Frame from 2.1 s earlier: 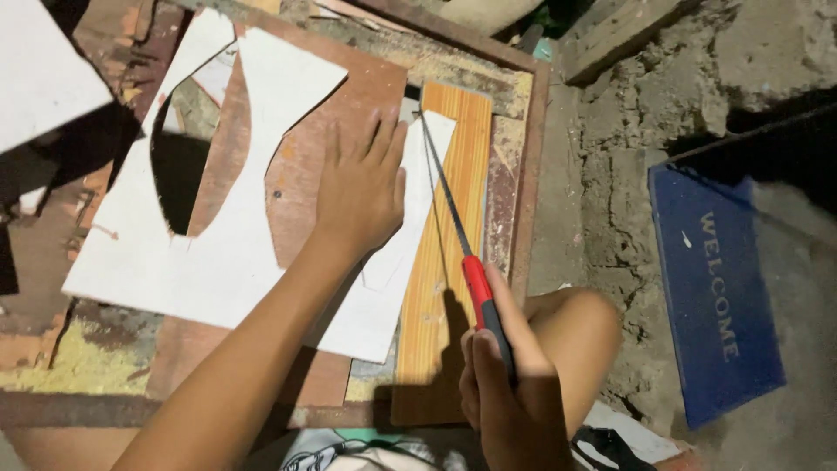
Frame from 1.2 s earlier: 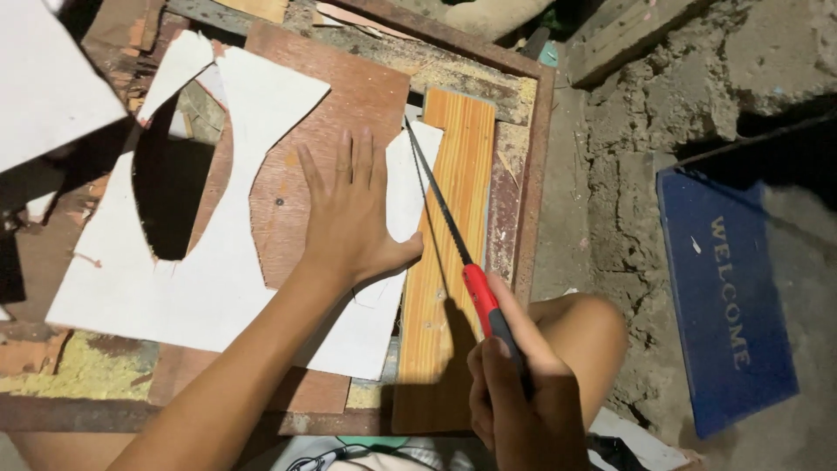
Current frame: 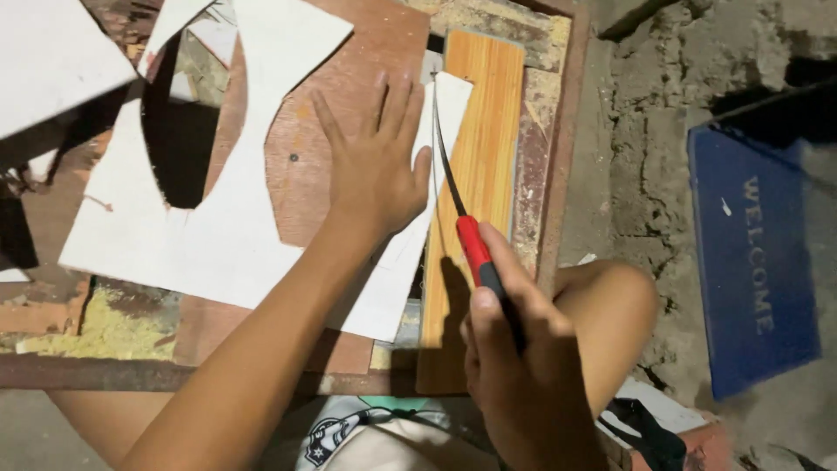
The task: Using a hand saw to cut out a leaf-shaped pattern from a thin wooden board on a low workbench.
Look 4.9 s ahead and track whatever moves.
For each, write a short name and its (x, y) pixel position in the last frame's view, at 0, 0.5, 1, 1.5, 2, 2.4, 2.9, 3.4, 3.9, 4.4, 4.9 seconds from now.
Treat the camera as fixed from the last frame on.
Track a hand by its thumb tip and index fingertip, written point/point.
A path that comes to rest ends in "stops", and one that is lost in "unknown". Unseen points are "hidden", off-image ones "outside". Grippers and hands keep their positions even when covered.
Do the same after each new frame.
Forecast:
hand saw with red and black handle: (469, 232) (479, 190) (498, 239) (503, 258) (492, 248) (466, 223) (490, 219) (491, 219) (492, 213) (492, 247) (469, 233)
right hand: (495, 285)/(485, 221) (489, 231)/(489, 181) (517, 289)/(514, 225) (521, 322)/(503, 260) (505, 292)/(500, 234) (479, 268)/(469, 212) (493, 275)/(500, 213) (504, 275)/(491, 215) (502, 273)/(492, 211) (502, 304)/(489, 236) (483, 283)/(474, 227)

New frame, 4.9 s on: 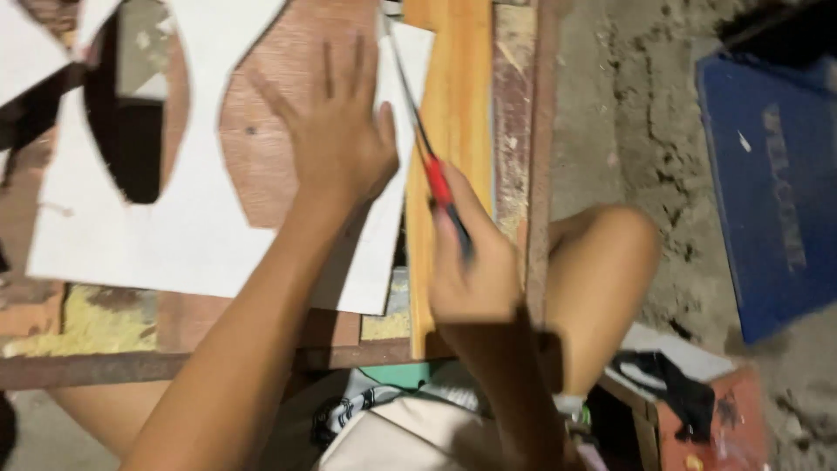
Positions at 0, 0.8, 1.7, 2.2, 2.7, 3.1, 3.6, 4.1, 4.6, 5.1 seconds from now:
hand saw with red and black handle: (435, 171) (458, 196) (432, 174) (429, 145) (449, 150) (459, 154) (454, 149) (432, 158) (439, 186) (448, 171)
thin white board with leaf-shaped cutouts: (200, 164) (199, 147) (197, 165) (193, 146) (208, 144) (217, 135) (211, 158) (205, 163) (202, 168) (199, 167)
left hand: (391, 99)/(376, 31) (370, 112)/(376, 44) (367, 149)/(367, 87) (366, 148)/(367, 86) (369, 150)/(373, 86) (369, 150)/(378, 89) (372, 152)/(374, 89) (372, 151)/(371, 91) (364, 146)/(361, 84) (364, 146)/(362, 85)
right hand: (455, 223)/(441, 164) (475, 257)/(461, 191) (450, 229)/(443, 173) (439, 202)/(436, 142) (451, 201)/(448, 140) (453, 220)/(462, 144) (469, 206)/(464, 151) (446, 216)/(446, 161) (458, 251)/(458, 195) (463, 241)/(467, 185)

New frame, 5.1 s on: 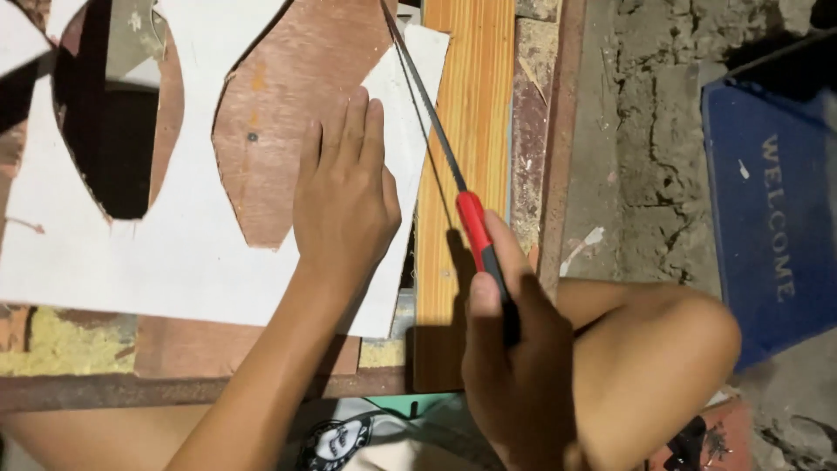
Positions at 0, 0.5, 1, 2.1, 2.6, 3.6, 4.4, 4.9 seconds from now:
hand saw with red and black handle: (469, 207) (499, 210) (492, 243) (424, 162) (449, 170) (473, 184) (448, 192) (456, 199)
thin white board with leaf-shaped cutouts: (192, 181) (199, 175) (192, 175) (192, 173) (196, 173) (194, 172) (194, 175) (204, 161)
left hand: (373, 164)/(375, 100) (376, 161)/(377, 95) (375, 161)/(376, 97) (377, 162)/(375, 96) (375, 167)/(378, 97) (388, 155)/(390, 84) (390, 154)/(392, 83) (392, 161)/(398, 91)
right hand: (485, 287)/(487, 220) (523, 298)/(529, 232) (514, 328)/(513, 265) (450, 240)/(452, 177) (472, 249)/(476, 179) (496, 253)/(494, 189) (487, 260)/(491, 192) (491, 261)/(499, 199)

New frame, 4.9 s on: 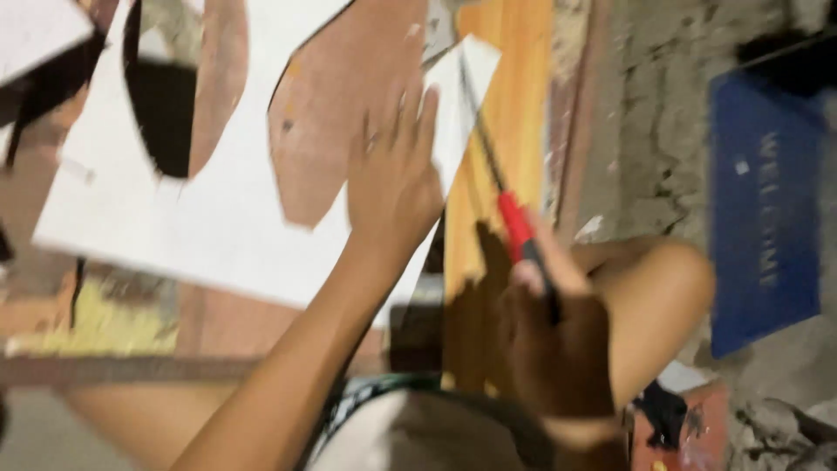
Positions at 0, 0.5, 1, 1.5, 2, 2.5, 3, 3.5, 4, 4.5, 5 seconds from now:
hand saw with red and black handle: (511, 208) (541, 219) (495, 243) (495, 243) (495, 243) (495, 243) (475, 248) (504, 245) (552, 282) (519, 247) (535, 221)
thin white board with leaf-shaped cutouts: (245, 154) (244, 187) (242, 189) (243, 191) (248, 187) (248, 181) (243, 175) (242, 175) (241, 180) (242, 192) (242, 184)
yellow wood-grain plank: (494, 181) (494, 181) (494, 181) (500, 190) (508, 167) (516, 159) (508, 165) stops
left hand: (421, 159)/(433, 92) (427, 169)/(423, 103) (470, 187)/(422, 100) (471, 178)/(419, 99) (446, 169)/(414, 99) (454, 173)/(418, 102) (435, 156)/(412, 96) (444, 153)/(444, 93) (431, 148)/(436, 89) stops
right hand: (533, 262)/(534, 202) (549, 269)/(539, 210) (550, 313)/(559, 250) (451, 329)/(511, 267) (445, 291)/(504, 234) (437, 300)/(515, 231) (449, 309)/(475, 245) (487, 299)/(486, 254) (532, 344)/(523, 273) (514, 302)/(518, 244) (527, 276)/(519, 214)

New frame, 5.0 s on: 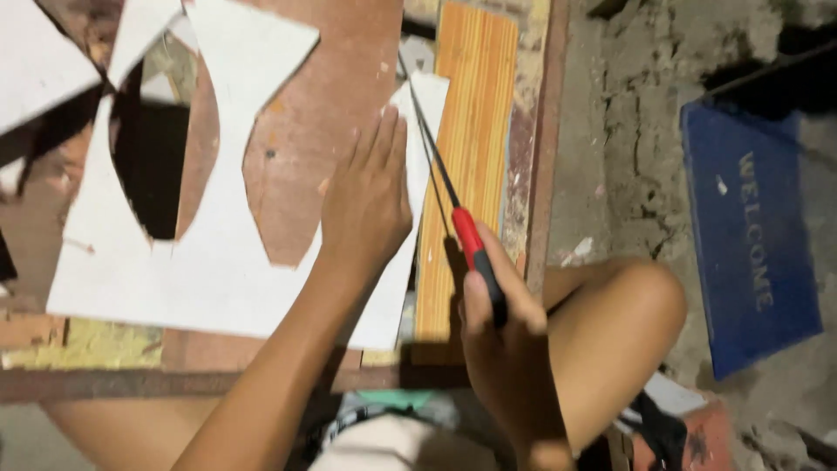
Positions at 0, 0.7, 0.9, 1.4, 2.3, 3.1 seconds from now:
hand saw with red and black handle: (464, 222) (466, 210) (477, 263) (471, 199) (471, 245) (476, 188)
thin white board with leaf-shaped cutouts: (225, 205) (235, 196) (231, 197) (238, 194) (234, 209) (239, 208)
right hand: (479, 280)/(475, 226) (470, 268)/(471, 215) (489, 315)/(495, 257) (479, 256)/(474, 211) (489, 295)/(482, 245) (489, 243)/(479, 197)

